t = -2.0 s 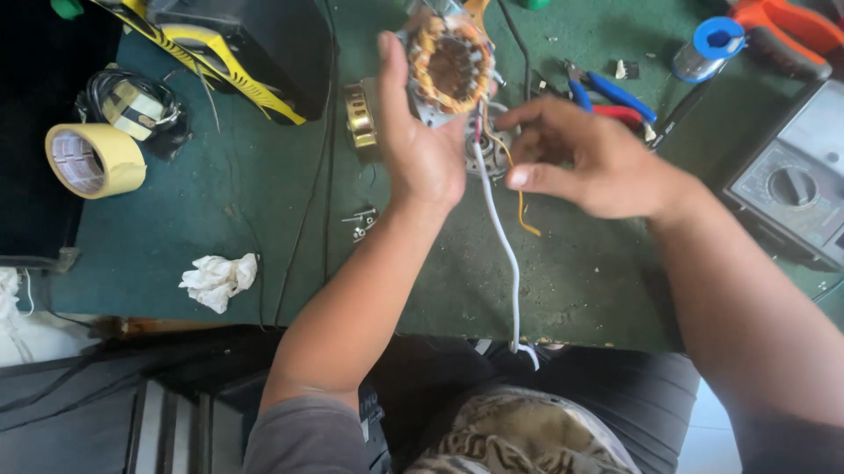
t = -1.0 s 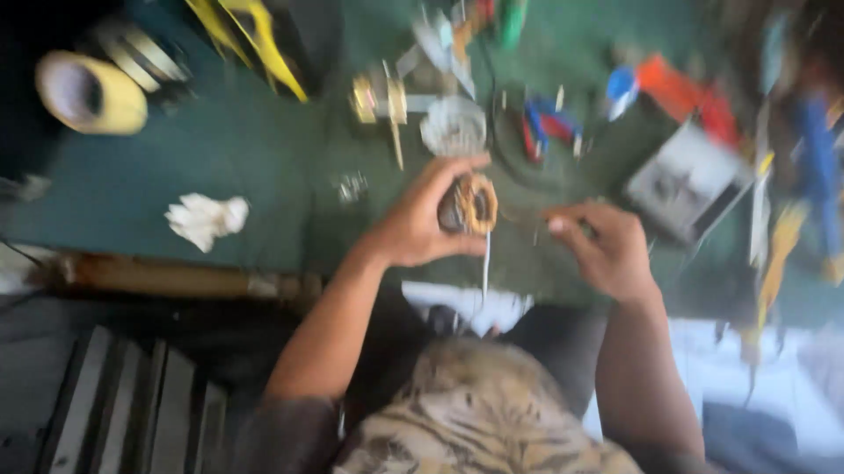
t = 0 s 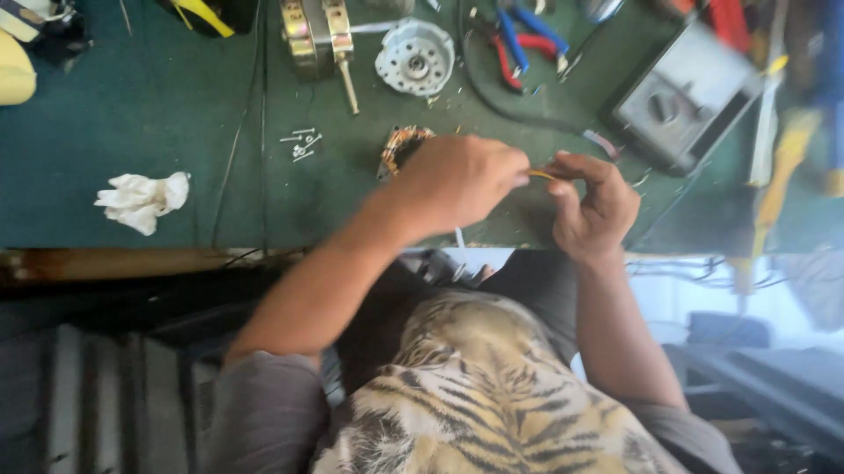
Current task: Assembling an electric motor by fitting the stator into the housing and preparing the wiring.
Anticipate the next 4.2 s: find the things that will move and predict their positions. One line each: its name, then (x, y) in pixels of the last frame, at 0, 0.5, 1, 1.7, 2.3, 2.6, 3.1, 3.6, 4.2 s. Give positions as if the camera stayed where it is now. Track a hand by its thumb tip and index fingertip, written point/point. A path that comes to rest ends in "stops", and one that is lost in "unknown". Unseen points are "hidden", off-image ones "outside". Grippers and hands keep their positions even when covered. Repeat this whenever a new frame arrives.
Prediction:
blue-handled wire cutters: (522, 26) (522, 26) outside outside outside outside outside stops
left hand: (525, 171)/(517, 175) (496, 91)/(502, 89) (490, 48)/(496, 31) (470, 12)/outside stops
right hand: (558, 179)/(562, 159) (521, 64)/(533, 48) (553, 3)/outside (542, 0)/(524, 39) (497, 33)/(513, 48) (497, 36)/(515, 59) (501, 32)/(518, 63) (503, 34)/(520, 69) (509, 40)/(522, 71)

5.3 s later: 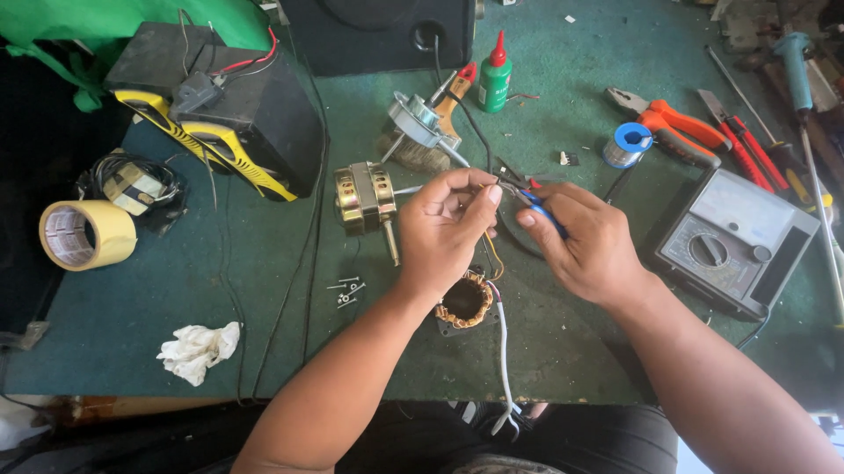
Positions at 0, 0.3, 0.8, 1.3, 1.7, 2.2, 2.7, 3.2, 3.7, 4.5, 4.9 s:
blue-handled wire cutters: (535, 205) (535, 206) (537, 208) (539, 206) (539, 205) (540, 202) (542, 205) (586, 170) (541, 202) stops
right hand: (526, 211)/(546, 230) (525, 210)/(546, 229) (534, 215)/(547, 231) (527, 211)/(548, 229) (526, 207)/(549, 226) (524, 207)/(550, 224) (529, 210)/(552, 224) (574, 174)/(586, 201) (533, 208)/(550, 224) stops

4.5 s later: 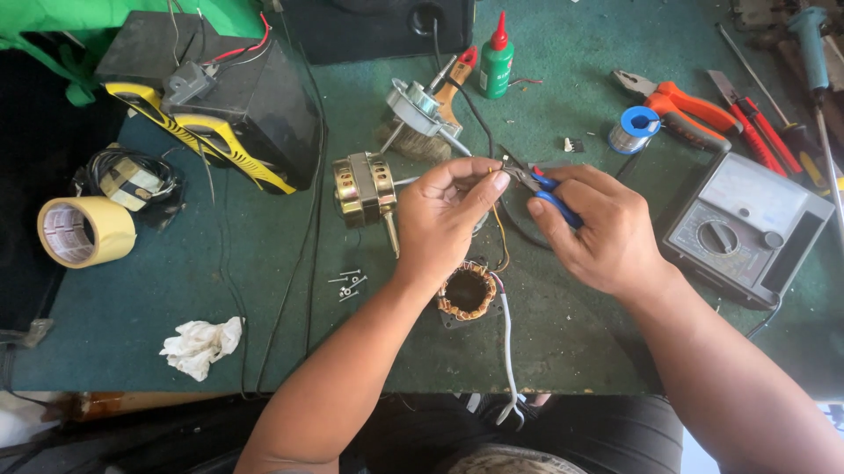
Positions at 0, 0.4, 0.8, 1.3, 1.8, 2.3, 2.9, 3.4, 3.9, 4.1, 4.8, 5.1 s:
blue-handled wire cutters: (545, 194) (543, 193) (545, 197) (592, 140) (542, 185) (540, 188) (646, 123) (557, 184) (562, 180) (560, 178) (559, 169) (554, 165)
left hand: (502, 179)/(497, 165) (502, 180)/(496, 165) (503, 181)/(497, 167) (508, 186)/(505, 177) (494, 173)/(492, 160) (499, 174)/(497, 164) (514, 188)/(521, 184) (522, 196)/(523, 194) (521, 195)/(522, 195) (524, 199)/(524, 197) (524, 200)/(522, 192) (529, 202)/(525, 200)
right hand: (534, 197)/(556, 217) (537, 196)/(555, 216) (543, 200)/(557, 219) (578, 150)/(585, 183) (534, 193)/(549, 208) (530, 192)/(550, 208) (664, 112)/(621, 136) (537, 199)/(543, 185) (530, 199)/(539, 178) (539, 192)/(541, 185) (543, 186)/(546, 201) (551, 184)/(543, 193)

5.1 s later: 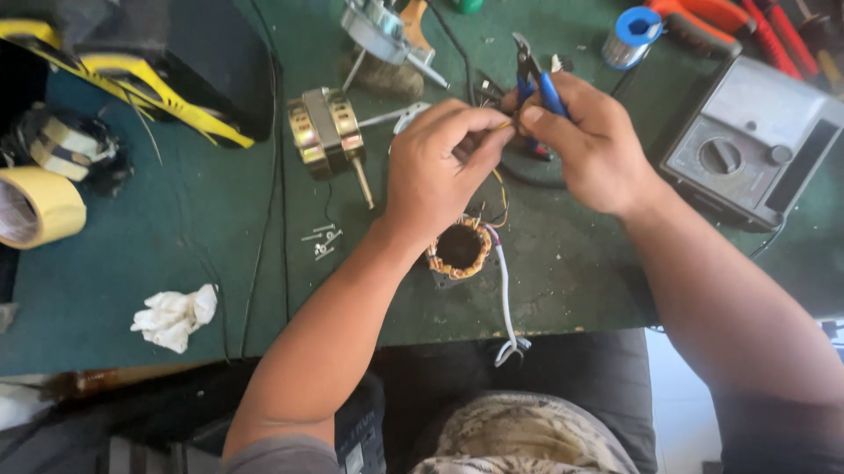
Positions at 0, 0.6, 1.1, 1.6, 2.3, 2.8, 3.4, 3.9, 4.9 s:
blue-handled wire cutters: (535, 83) (548, 86) (561, 82) (548, 91) (531, 109) (535, 116) (535, 116) (532, 114) (534, 107)
left hand: (508, 129)/(503, 127) (502, 127)/(499, 126) (481, 116)/(490, 91) (485, 120)/(490, 107) (485, 105)/(477, 86) (486, 108)/(478, 89) (486, 107)/(479, 86) (486, 110)/(481, 89) (491, 107)/(486, 85)
right hand: (532, 106)/(524, 119) (521, 105)/(515, 111) (538, 93)/(547, 91) (546, 104)/(535, 122) (517, 120)/(538, 139) (517, 116)/(541, 143) (521, 119)/(542, 153) (522, 118)/(545, 158) (527, 120)/(548, 142)

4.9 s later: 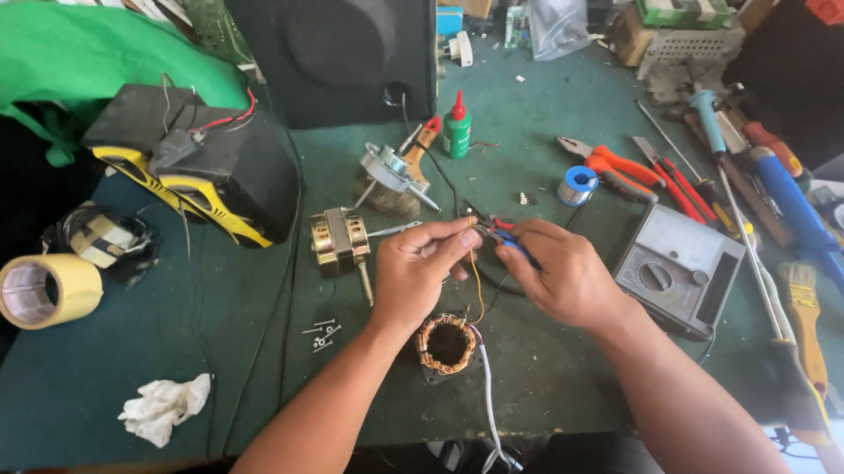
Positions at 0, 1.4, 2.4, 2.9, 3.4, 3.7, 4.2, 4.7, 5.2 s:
blue-handled wire cutters: (508, 238) (505, 239) (509, 239) (520, 235) (514, 244) (505, 243) (502, 241) (561, 188) (524, 239)
left hand: (475, 237)/(471, 221) (473, 238)/(471, 227) (451, 238)/(450, 227) (454, 233)/(453, 232) (466, 234)/(474, 227) (463, 236)/(479, 236) (453, 225)/(467, 233) (457, 238)/(472, 242) (491, 261)/(494, 264)
right hand: (502, 247)/(520, 264) (503, 248)/(521, 263) (501, 250)/(516, 254) (500, 236)/(524, 259) (505, 245)/(516, 262) (498, 244)/(518, 265) (493, 234)/(509, 261) (559, 187)/(548, 228) (496, 258)/(502, 246)

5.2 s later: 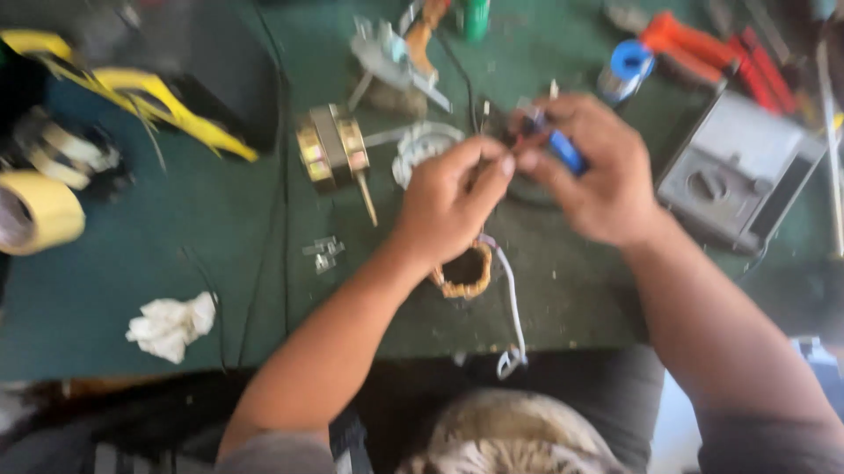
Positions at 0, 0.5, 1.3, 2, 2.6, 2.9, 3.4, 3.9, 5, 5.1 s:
blue-handled wire cutters: (554, 138) (556, 140) (530, 163) stops
gray analog multimeter: (736, 171) (736, 171) (736, 171) (732, 173) (586, 273) (580, 233) stops
left hand: (509, 168)/(512, 171) (517, 179)/(508, 175) (481, 141)/(484, 130) (476, 142)/(478, 128) (481, 149)/(484, 140) (500, 167)/(504, 152) (511, 292)/(478, 197) outside/(598, 404) outside outside
right hand: (515, 164)/(523, 149) (540, 154)/(545, 158) (693, 180)/(748, 160) (728, 253)/(763, 244) (621, 349)/(644, 327) (612, 328)/(647, 299) (593, 390)/(593, 385) outside (579, 422)/(555, 424) (581, 411)/(563, 413)

